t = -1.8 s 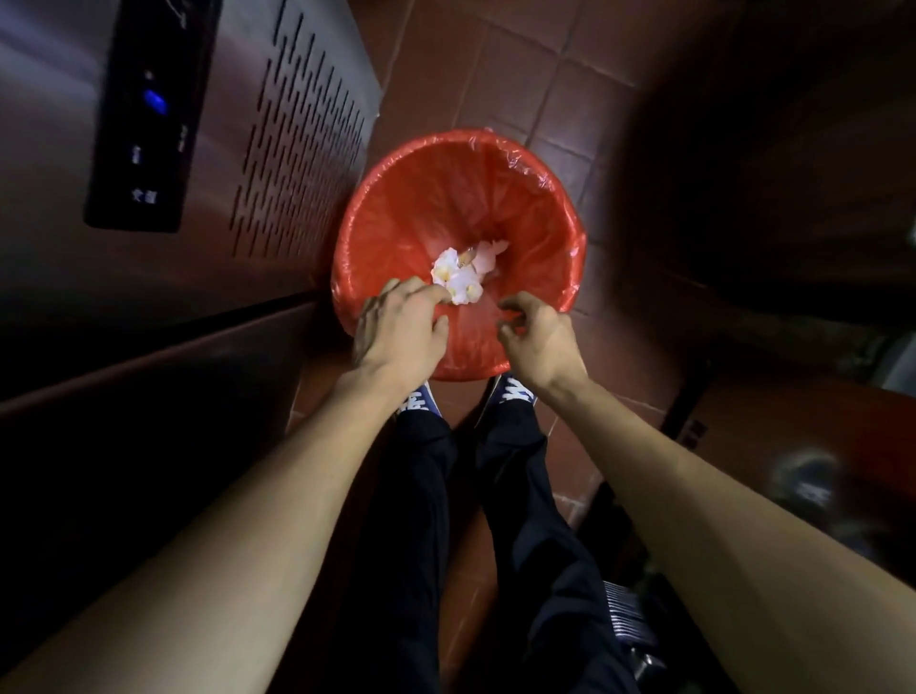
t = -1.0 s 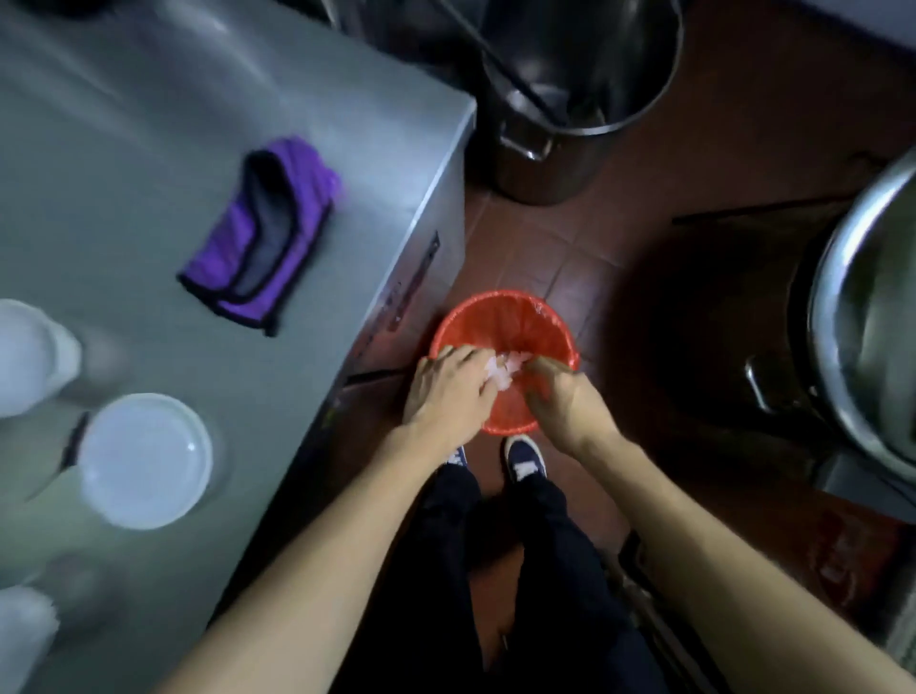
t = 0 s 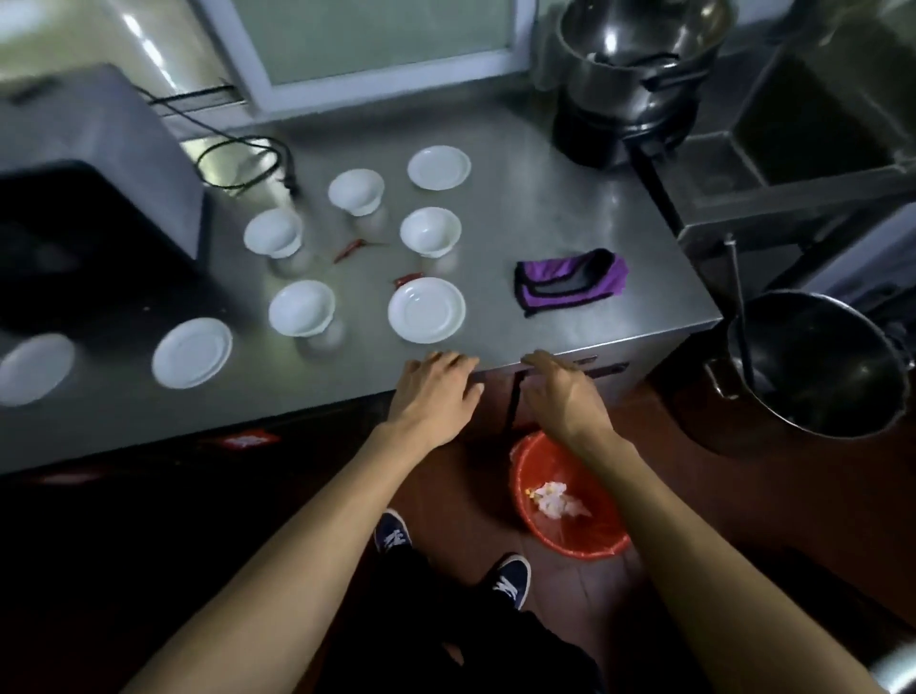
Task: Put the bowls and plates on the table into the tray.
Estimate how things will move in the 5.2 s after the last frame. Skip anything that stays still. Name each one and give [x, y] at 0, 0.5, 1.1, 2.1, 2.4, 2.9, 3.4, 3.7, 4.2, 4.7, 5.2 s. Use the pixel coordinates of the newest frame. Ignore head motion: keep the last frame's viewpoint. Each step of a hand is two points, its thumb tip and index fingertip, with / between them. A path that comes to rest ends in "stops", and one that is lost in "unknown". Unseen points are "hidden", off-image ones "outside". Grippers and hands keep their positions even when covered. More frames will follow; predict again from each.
small white bowl: [273, 233] [273, 233] [273, 233] [273, 233] [273, 233] [273, 233] [273, 233] [281, 230] [258, 242] [149, 280] outside
small white bowl: [302, 309] [302, 309] [302, 309] [302, 309] [302, 309] [302, 309] [302, 309] [306, 288] [305, 275] [216, 274] outside
left hand: [479, 379]/[474, 354] [251, 433]/[246, 411] outside [48, 362]/[55, 343] [102, 321]/[111, 303] [215, 280]/[225, 257] [279, 252]/[281, 209] [292, 252]/[294, 207] [268, 258]/[266, 218] [162, 298]/[152, 250] outside
right hand: [528, 381]/[525, 361] [313, 402]/[308, 378] [80, 463]/[77, 439] [119, 349]/[120, 332] [160, 320]/[168, 301] [257, 318]/[284, 279] [272, 303]/[300, 265] [270, 303]/[299, 260] [272, 292]/[298, 255] [190, 300]/[207, 253] outside

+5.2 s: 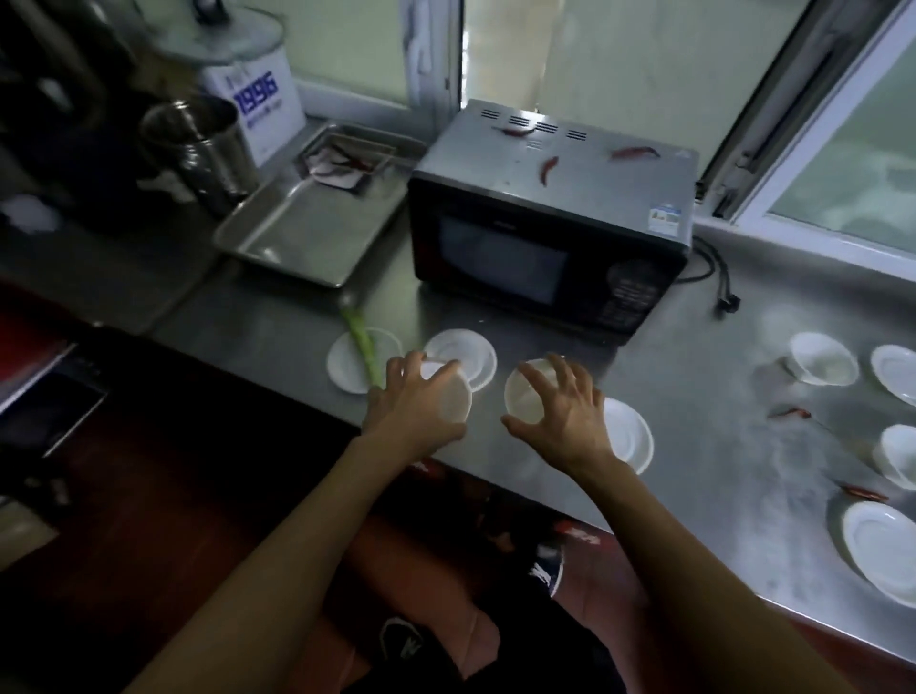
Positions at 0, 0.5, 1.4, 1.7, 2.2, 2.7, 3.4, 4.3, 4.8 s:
small white bowl: [441, 392] [310, 374] [289, 236] [282, 214] [287, 203] [286, 202] [323, 183] [330, 195] [319, 189]
small white bowl: [535, 392] [397, 356] [347, 224] [331, 208] [331, 200] [333, 196] [336, 183] hidden hidden
left hand: [463, 426]/[459, 361] [335, 395]/[313, 341] [305, 248]/[295, 210] [292, 224]/[290, 190] [292, 213]/[297, 184] [293, 212]/[297, 182] [328, 197]/[335, 168] [334, 209]/[342, 182] [324, 205]/[333, 180]
right hand: [505, 418]/[524, 363] [372, 386]/[381, 334] [324, 241]/[338, 205] [309, 223]/[328, 192] [310, 211]/[332, 185] [313, 208]/[334, 185] [350, 193]/[356, 171] [344, 199]/[351, 182] [337, 201]/[344, 185]

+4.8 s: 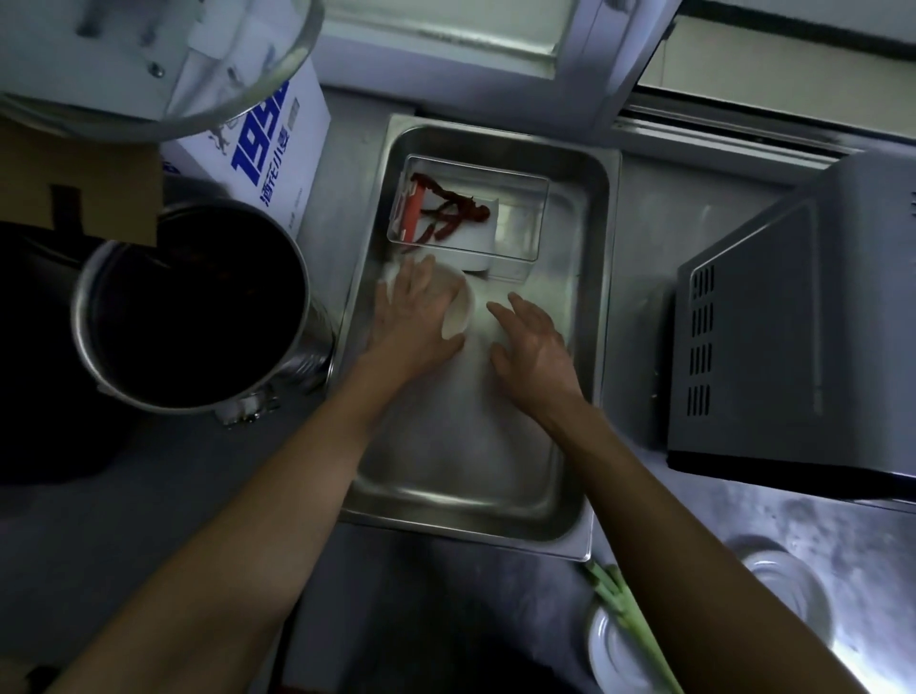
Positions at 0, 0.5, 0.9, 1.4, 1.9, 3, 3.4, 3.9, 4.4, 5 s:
left hand: [461, 339]/[456, 277] [481, 370]/[470, 310] [564, 475]/[559, 405] outside outside outside outside outside outside outside
right hand: [500, 347]/[497, 302] [530, 393]/[533, 344] [627, 518]/[635, 462] outside outside outside outside outside outside outside

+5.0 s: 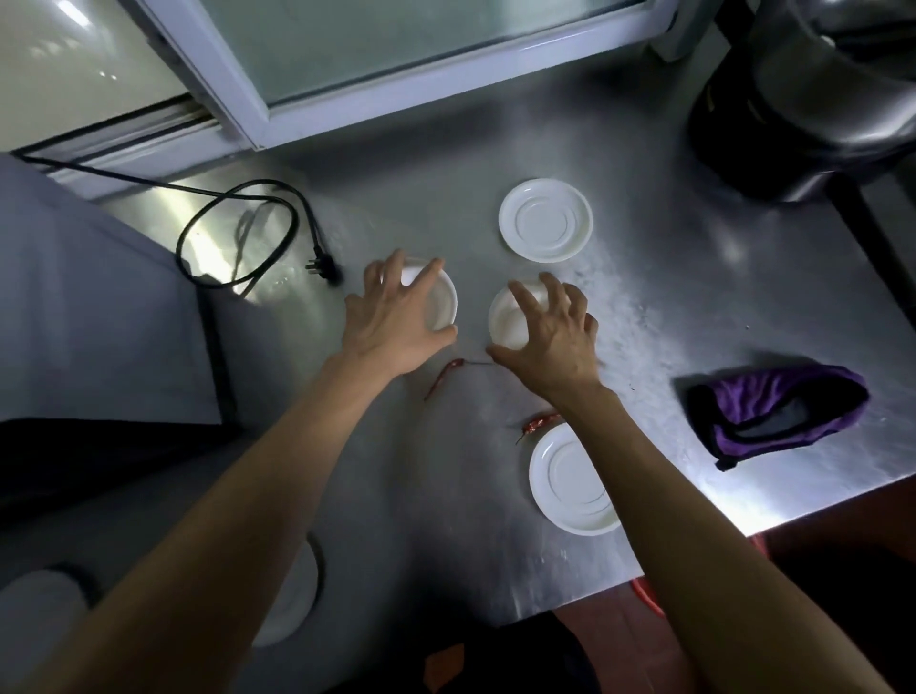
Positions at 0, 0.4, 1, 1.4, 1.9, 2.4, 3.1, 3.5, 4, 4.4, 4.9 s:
small white bowl: [421, 298] [316, 393] outside outside outside outside outside outside outside outside outside
small white bowl: [525, 319] [431, 374] outside outside outside outside outside outside outside outside outside
left hand: [454, 330]/[438, 262] [356, 428]/[324, 351] outside outside outside outside outside outside outside outside outside
right hand: [489, 349]/[516, 282] [399, 414]/[412, 334] outside outside outside outside outside outside outside outside outside

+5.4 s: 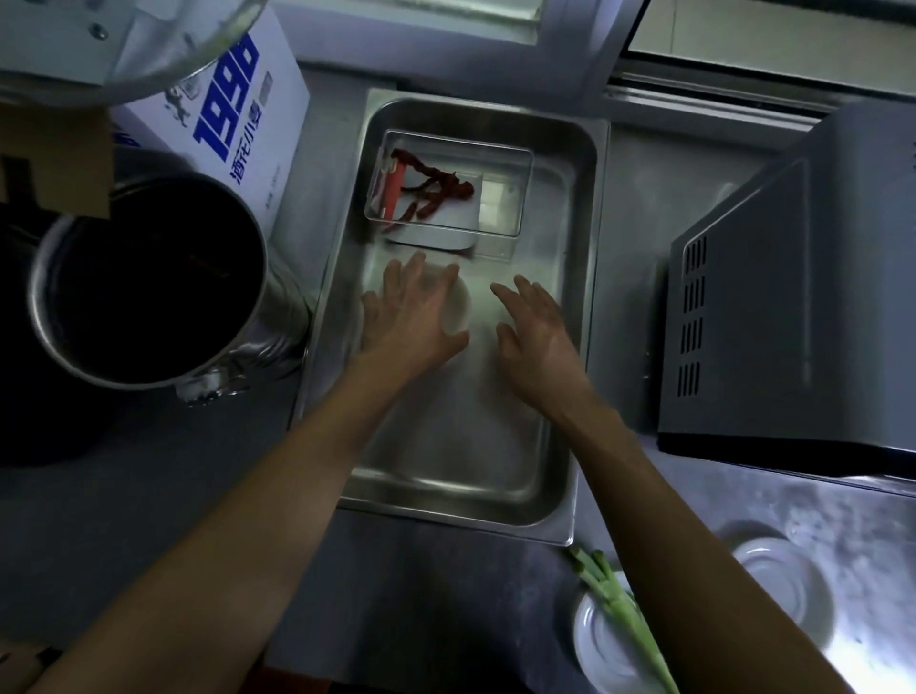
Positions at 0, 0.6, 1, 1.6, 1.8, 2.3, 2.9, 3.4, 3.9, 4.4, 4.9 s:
small white bowl: [431, 298] [401, 271] stops
small white plate: [783, 591] [783, 591] [783, 591] [783, 591] [783, 591] [783, 591] [783, 591] [783, 591] [777, 590] [911, 646] outside
left hand: [469, 335]/[452, 261] [443, 304]/[429, 246] [446, 344]/[434, 287] [508, 579]/[524, 500] [591, 659]/[620, 577] outside outside [808, 687]/[835, 596] [809, 682]/[839, 576] outside outside
right hand: [506, 328]/[501, 282] [481, 322]/[481, 277] [483, 353]/[495, 298] [589, 629]/[618, 560] outside/[709, 678] outside outside outside outside outside outside

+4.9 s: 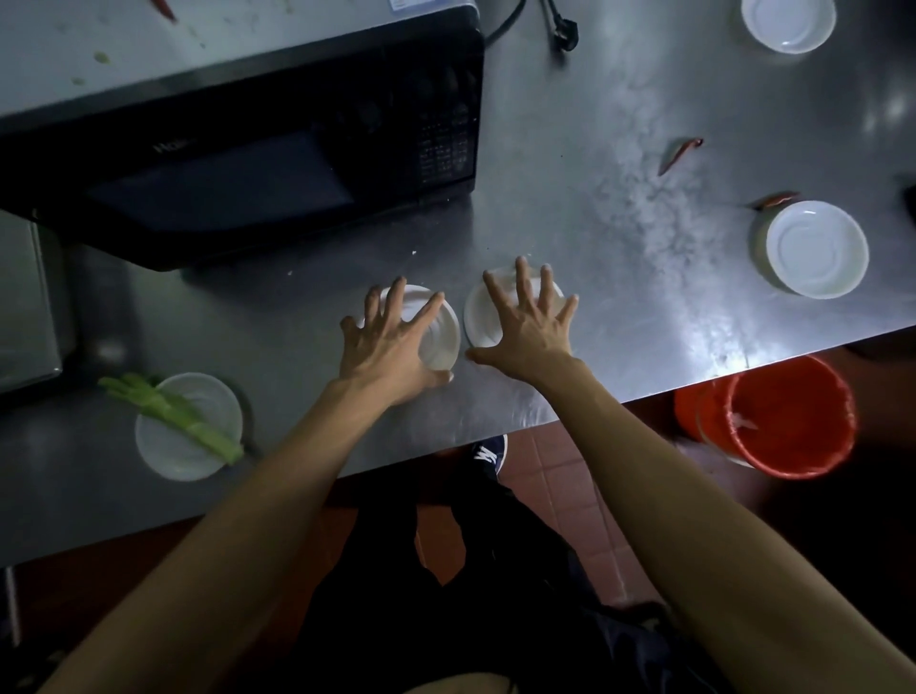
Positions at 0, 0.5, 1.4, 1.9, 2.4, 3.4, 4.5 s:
small white plate: [414, 332] [380, 345] outside outside outside outside outside
small white plate: [512, 310] [490, 320] [82, 475] outside outside outside hidden
left hand: [455, 377]/[437, 289] [432, 387]/[397, 300] [22, 576]/outside outside outside outside [33, 319]/outside
right hand: [464, 355]/[490, 273] [450, 365]/[463, 280] [65, 544]/[10, 446] outside outside outside outside

